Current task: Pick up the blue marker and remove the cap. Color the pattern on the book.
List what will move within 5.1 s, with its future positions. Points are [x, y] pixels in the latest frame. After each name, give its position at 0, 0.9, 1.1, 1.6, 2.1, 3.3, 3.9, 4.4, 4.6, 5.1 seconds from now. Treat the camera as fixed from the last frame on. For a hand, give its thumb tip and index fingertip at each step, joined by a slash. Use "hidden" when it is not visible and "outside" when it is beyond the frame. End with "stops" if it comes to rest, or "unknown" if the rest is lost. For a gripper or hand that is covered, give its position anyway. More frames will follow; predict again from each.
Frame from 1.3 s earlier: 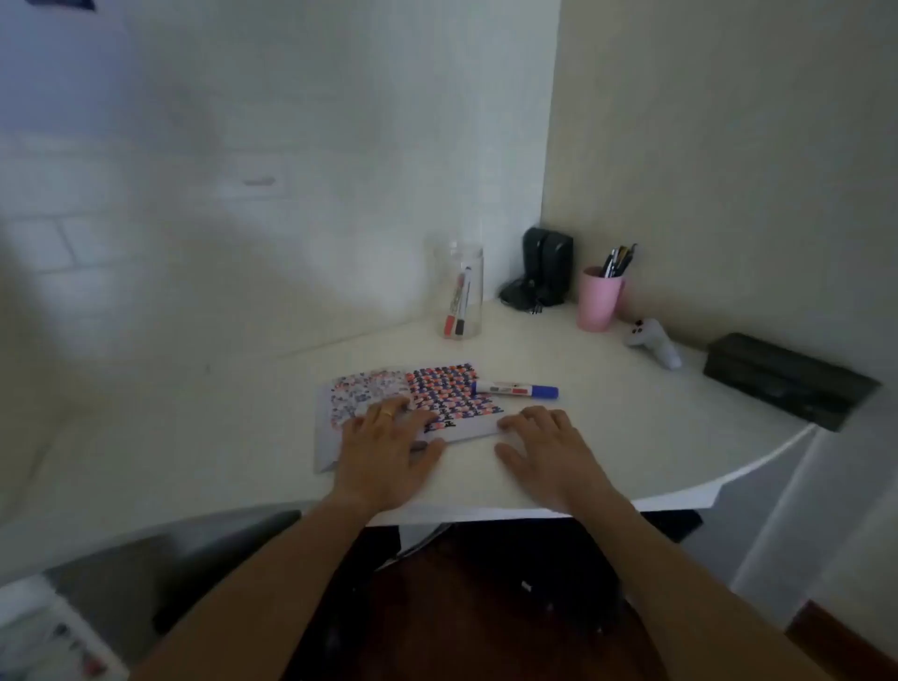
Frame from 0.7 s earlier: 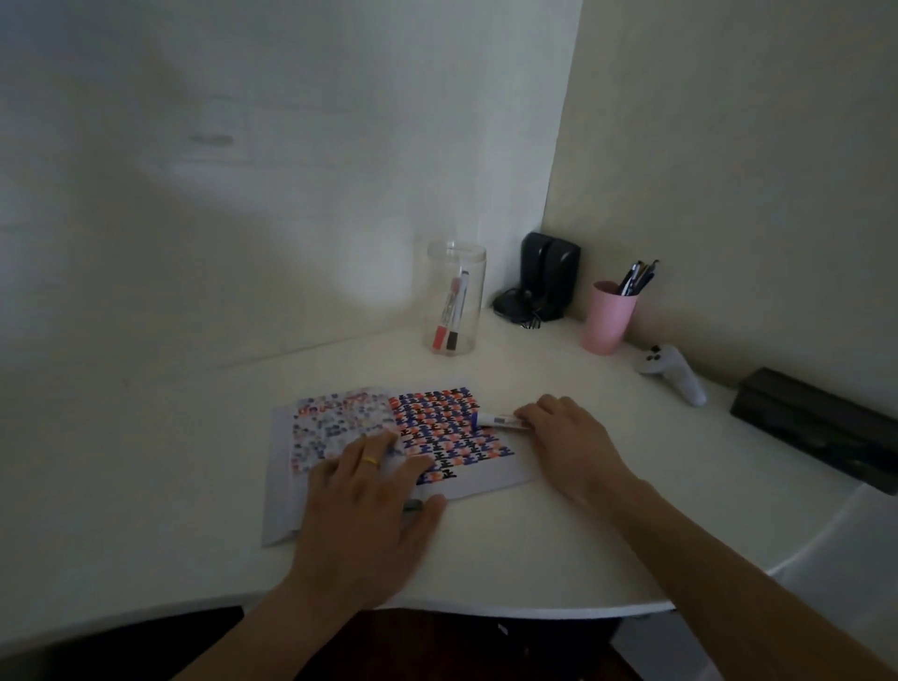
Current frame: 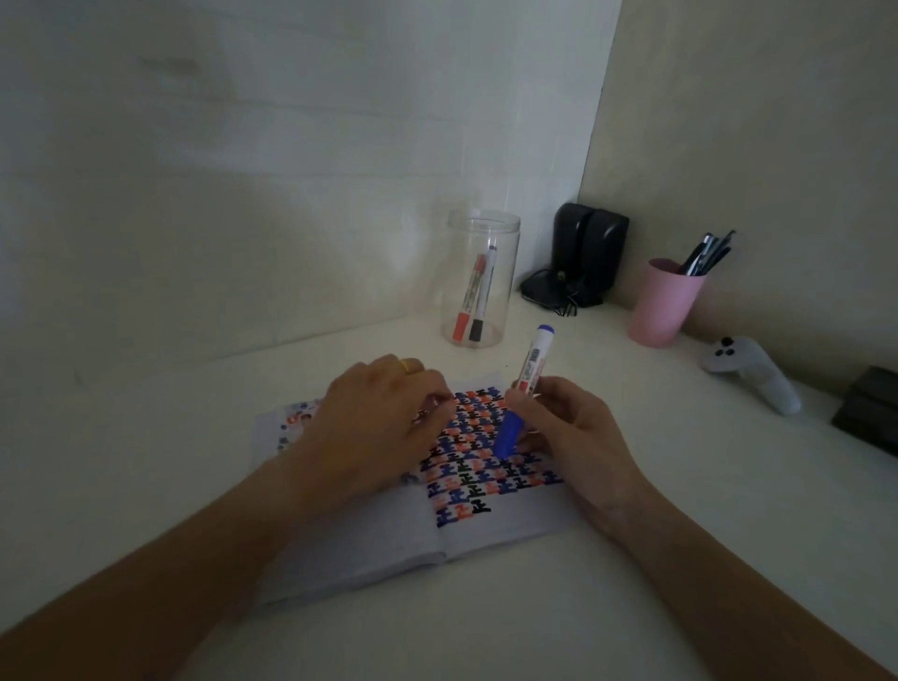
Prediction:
white marker with blue end: [529, 376] [530, 391] [537, 387] [536, 384] [598, 356] [558, 458] [556, 461] [566, 455] [594, 389] [541, 372]
blue marker cap: [508, 435] [469, 423] [476, 410] [482, 405] [432, 395] [439, 457] [439, 457] [439, 458] [439, 456] [436, 408]
left hand: [454, 399]/[447, 397] [483, 420]/[464, 445] [488, 403]/[475, 408] [482, 397]/[471, 416] [455, 404]/[443, 412] [463, 466]/[456, 443] [464, 468]/[457, 444] [464, 465]/[457, 445] [464, 465]/[458, 442] [448, 425]/[447, 399]
right hand: [512, 392]/[509, 391] [511, 395]/[489, 405] [508, 388]/[491, 413] [511, 377]/[496, 407] [571, 352]/[554, 369] [514, 477]/[517, 477] [512, 478]/[515, 478] [522, 477]/[526, 482] [554, 391]/[548, 395] [522, 366]/[507, 363]

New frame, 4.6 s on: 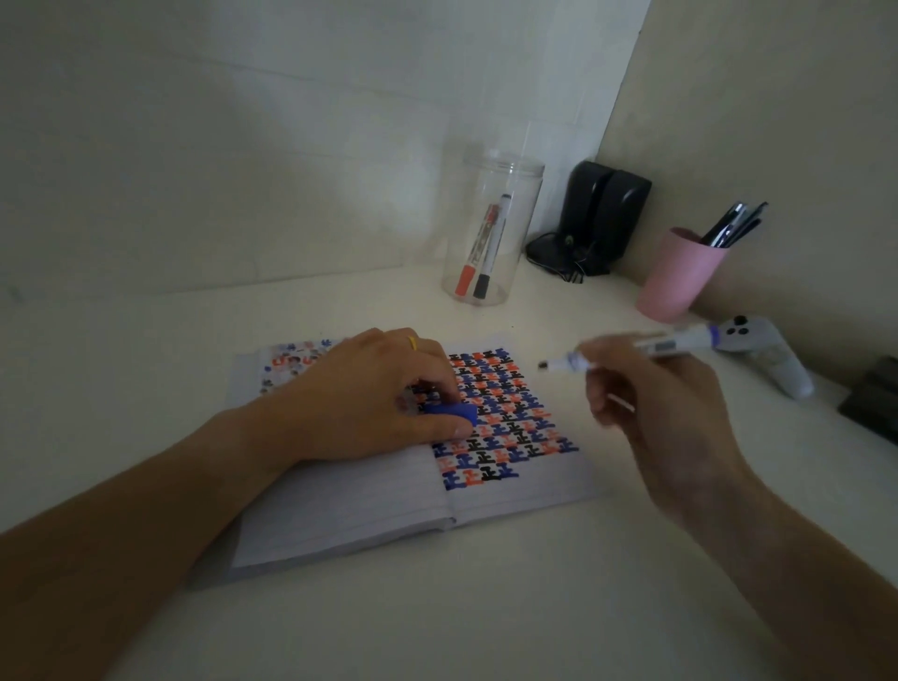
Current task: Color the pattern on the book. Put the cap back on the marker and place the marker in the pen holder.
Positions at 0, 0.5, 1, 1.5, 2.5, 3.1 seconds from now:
white marker with blue end: [636, 350] [564, 331] [535, 325] [528, 315] [568, 159] [492, 189]
blue marker cap: [450, 413] [447, 361] [430, 340] [471, 338] [519, 222] [473, 227]
left hand: [478, 424]/[467, 400] [459, 381]/[459, 352] [441, 355]/[439, 332] [476, 334]/[474, 340] [422, 302]/[418, 315] [425, 320]/[422, 325]
right hand: [583, 350]/[575, 354] [543, 323]/[525, 319] [521, 322]/[503, 318] [521, 309]/[561, 275] [569, 161]/[613, 106] [514, 145]/[516, 143]

